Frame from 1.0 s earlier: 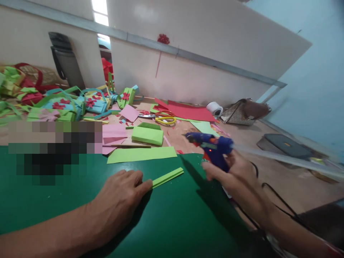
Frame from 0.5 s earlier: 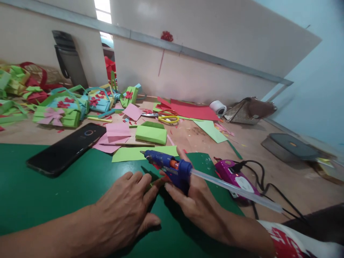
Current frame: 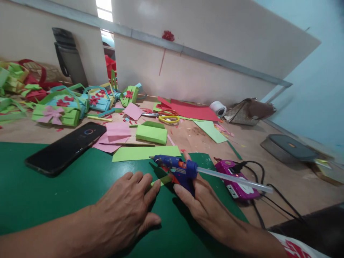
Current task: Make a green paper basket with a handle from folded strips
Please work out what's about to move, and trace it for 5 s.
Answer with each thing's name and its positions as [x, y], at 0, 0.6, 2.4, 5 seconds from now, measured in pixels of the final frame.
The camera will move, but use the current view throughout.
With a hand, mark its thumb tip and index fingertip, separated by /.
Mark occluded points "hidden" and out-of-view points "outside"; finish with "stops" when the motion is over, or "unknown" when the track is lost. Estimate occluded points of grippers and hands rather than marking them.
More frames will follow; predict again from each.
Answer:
blue hot glue gun: [177, 169] [198, 159] hidden hidden
narrow folded green paper strip: [160, 181] [164, 180] [156, 193] [154, 194]
left hand: [161, 217]/[162, 188] [154, 220]/[158, 191] [163, 173]/[179, 168] [162, 182]/[175, 167]
right hand: [178, 189]/[173, 176] [194, 173]/[191, 166] unknown

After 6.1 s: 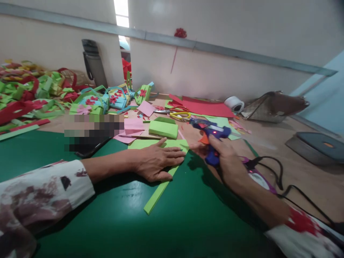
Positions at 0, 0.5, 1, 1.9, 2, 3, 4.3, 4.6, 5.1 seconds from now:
blue hot glue gun: [212, 132] [198, 133] [196, 134] [200, 134] [199, 133] [199, 135] [219, 129] [204, 133] [202, 135]
narrow folded green paper strip: [166, 182] [166, 183] [168, 180] [172, 184] [176, 185] [178, 185] [171, 193] [171, 198] [176, 185]
left hand: [174, 181]/[188, 163] [165, 185]/[181, 177] [140, 211]/[163, 201] [171, 192]/[187, 168] [167, 196]/[188, 175] outside/[189, 233] [184, 183]/[188, 160] [187, 180]/[189, 168] [158, 240]/[179, 225]
right hand: [205, 136]/[198, 145] [191, 135]/[189, 139] [190, 136]/[187, 141] [192, 137]/[187, 142] [191, 138]/[186, 143] [190, 139]/[185, 146] [206, 131]/[198, 136] [193, 136]/[188, 140] [190, 138]/[186, 139]

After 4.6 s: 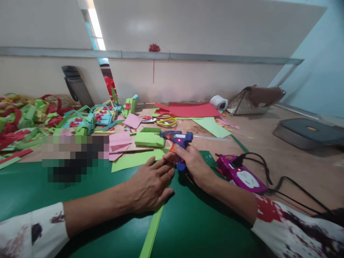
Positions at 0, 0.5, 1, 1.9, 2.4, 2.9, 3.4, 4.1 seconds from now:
blue hot glue gun: [179, 140] [178, 141] [184, 139] [222, 118] [191, 132] [184, 141] [178, 141] [178, 141]
narrow folded green paper strip: [159, 212] [162, 197] [162, 194] [185, 156] [178, 159] stops
wide green paper strip: [137, 159] [137, 159] [137, 159] [137, 159] [149, 154] [136, 181] [142, 182] [144, 184]
left hand: [174, 190]/[177, 176] outside/[166, 244] outside [176, 163]/[182, 153] [138, 160]/[141, 165] [123, 186]/[133, 184] [129, 195]/[137, 192] [148, 170]/[147, 173]
right hand: [173, 143]/[170, 148] [170, 145]/[168, 146] [176, 142]/[171, 146] [205, 134]/[195, 136] [196, 142]/[191, 126] [201, 143]/[189, 134] [165, 191]/[166, 193] [189, 155]/[184, 146]

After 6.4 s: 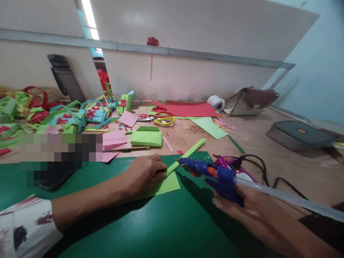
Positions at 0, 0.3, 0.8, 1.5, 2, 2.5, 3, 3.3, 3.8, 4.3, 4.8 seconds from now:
blue hot glue gun: [215, 176] [208, 182] [201, 180] [200, 173] [196, 172] [193, 174] [199, 167] [202, 162] [198, 169] [195, 173] [214, 150]
right hand: [217, 195]/[216, 193] [217, 204]/[212, 198] [209, 205]/[207, 202] [210, 192]/[207, 176] [205, 189]/[203, 182] [203, 191]/[203, 184] [210, 189]/[207, 187] [214, 185]/[209, 180] [227, 203]/[211, 195] [219, 209]/[206, 198] [219, 167]/[222, 179]

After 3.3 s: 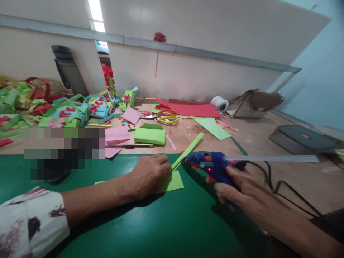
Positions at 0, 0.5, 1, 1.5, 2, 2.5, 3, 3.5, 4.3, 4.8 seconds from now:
blue hot glue gun: [209, 162] [206, 169] [202, 173] [222, 151] [204, 126] [194, 131] [192, 131] stops
narrow folded green paper strip: [188, 150] [188, 151] [188, 150] [183, 155] [185, 152] [177, 165] [177, 168] [180, 162] [181, 161] [178, 167]
left hand: [167, 169]/[163, 175] [167, 169]/[162, 175] [168, 170]/[164, 175] [172, 175]/[166, 179] [172, 165]/[188, 160] [165, 166]/[189, 157] [168, 168]/[191, 158] [156, 180]/[182, 168] [168, 178]/[183, 167] [174, 172]/[190, 167]
right hand: [218, 186]/[213, 180] [232, 204]/[215, 195] [224, 210]/[210, 198] [226, 168]/[227, 179] [197, 133]/[198, 134] [189, 140]/[190, 138] [188, 139]/[188, 136] stops

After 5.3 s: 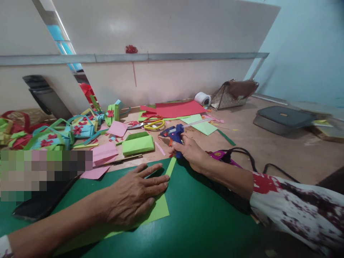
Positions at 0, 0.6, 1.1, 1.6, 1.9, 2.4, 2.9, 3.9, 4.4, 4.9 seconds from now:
blue hot glue gun: [174, 133] [198, 113] [173, 150] [175, 137] [174, 143] [179, 155] [185, 140] [179, 151] [180, 150] [183, 148]
narrow folded green paper strip: [171, 166] [172, 162] [164, 178] [165, 168] [170, 162] [170, 162] [171, 142] [150, 152] [160, 149] [161, 148]
wide green paper strip: [132, 224] [118, 218] [116, 216] [116, 208] [117, 208] [118, 203] [117, 204] [136, 167] hidden hidden
left hand: [155, 204]/[173, 190] [140, 220]/[151, 199] [139, 214]/[149, 193] [145, 205]/[149, 189] [145, 203]/[152, 186] [126, 206]/[145, 190] [144, 188]/[149, 169] [134, 164]/[132, 165] [142, 155]/[145, 154] [146, 152]/[145, 156]
right hand: [171, 143]/[172, 139] [188, 126]/[192, 124] [166, 161]/[166, 167] [164, 150]/[163, 154] [179, 156]/[172, 139] [197, 154]/[180, 145] [204, 153]/[185, 133] [204, 166]/[182, 144] [199, 162]/[182, 142] [197, 160]/[185, 140]

